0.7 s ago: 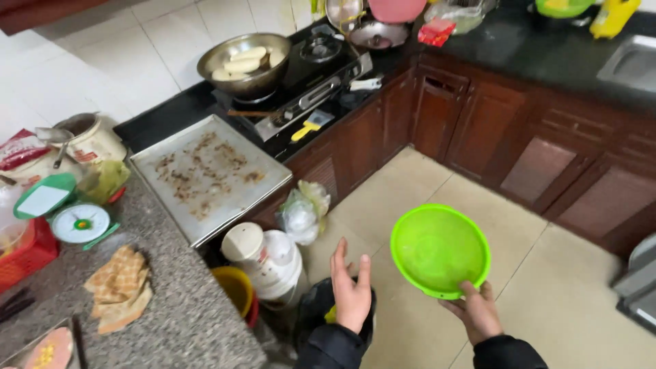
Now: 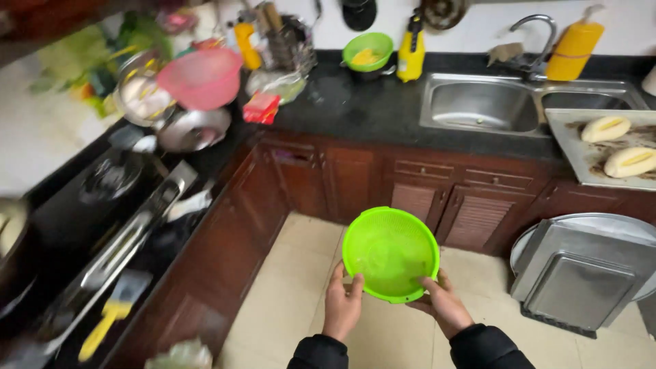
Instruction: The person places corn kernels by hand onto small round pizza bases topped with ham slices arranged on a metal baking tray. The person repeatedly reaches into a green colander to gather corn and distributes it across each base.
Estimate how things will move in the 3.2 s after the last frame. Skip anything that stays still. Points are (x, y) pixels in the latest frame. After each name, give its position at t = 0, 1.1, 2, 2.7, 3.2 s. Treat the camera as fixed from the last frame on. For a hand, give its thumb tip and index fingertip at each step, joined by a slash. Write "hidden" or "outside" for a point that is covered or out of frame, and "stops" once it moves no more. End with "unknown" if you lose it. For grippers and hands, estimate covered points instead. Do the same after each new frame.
left hand: (359, 275)/(348, 259) (451, 161)/(444, 157) unknown
right hand: (420, 279)/(422, 268) outside unknown

